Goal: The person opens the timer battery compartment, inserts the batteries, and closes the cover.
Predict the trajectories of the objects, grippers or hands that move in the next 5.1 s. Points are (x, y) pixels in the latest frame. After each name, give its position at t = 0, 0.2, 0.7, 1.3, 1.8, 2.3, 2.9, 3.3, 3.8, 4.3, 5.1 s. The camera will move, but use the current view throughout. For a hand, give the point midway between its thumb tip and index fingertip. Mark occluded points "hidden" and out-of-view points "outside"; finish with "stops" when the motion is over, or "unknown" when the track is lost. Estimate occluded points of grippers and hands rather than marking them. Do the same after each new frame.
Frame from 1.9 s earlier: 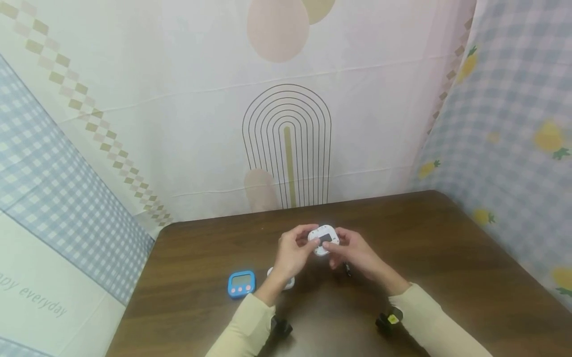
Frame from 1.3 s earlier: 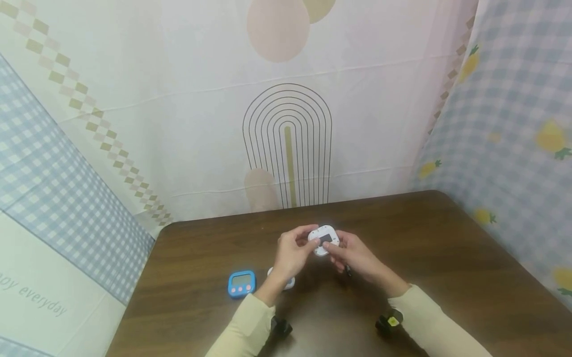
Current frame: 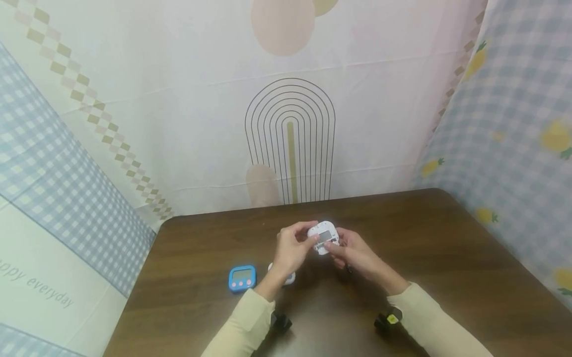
white battery cover: (326, 247) (326, 246) (328, 243) (329, 243) (328, 252) (328, 266) (329, 272) (330, 275) stops
right hand: (324, 242) (324, 240) (329, 234) (334, 239) (332, 247) (330, 259) (330, 266) (331, 267) (330, 270) (330, 272) (348, 258)

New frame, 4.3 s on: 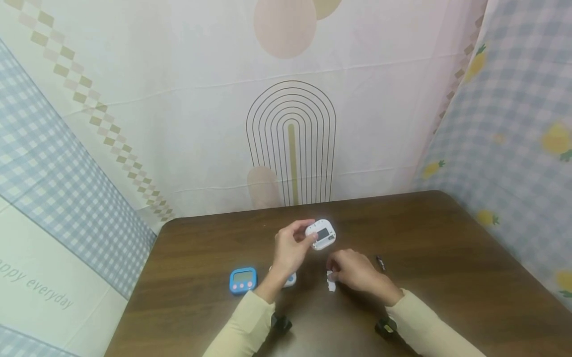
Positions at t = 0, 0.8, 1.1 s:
right hand: (331, 273) (349, 259) (359, 254)

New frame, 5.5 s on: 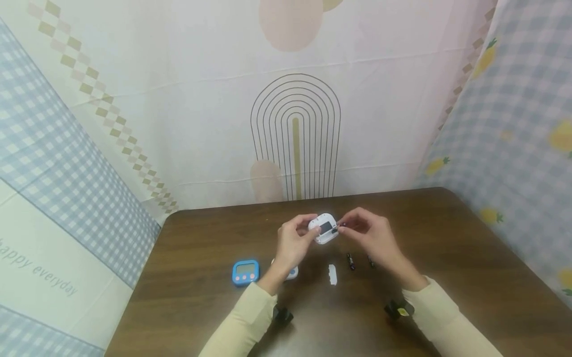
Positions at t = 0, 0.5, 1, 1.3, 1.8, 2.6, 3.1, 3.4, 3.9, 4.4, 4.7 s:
black AAA battery: (341, 226) (334, 233) (329, 235) (329, 236) (330, 236) stops
right hand: (342, 226) (334, 233) (329, 238) (328, 240) (328, 241) (331, 228) (332, 228) (332, 229) (334, 227) (330, 230) (328, 260)

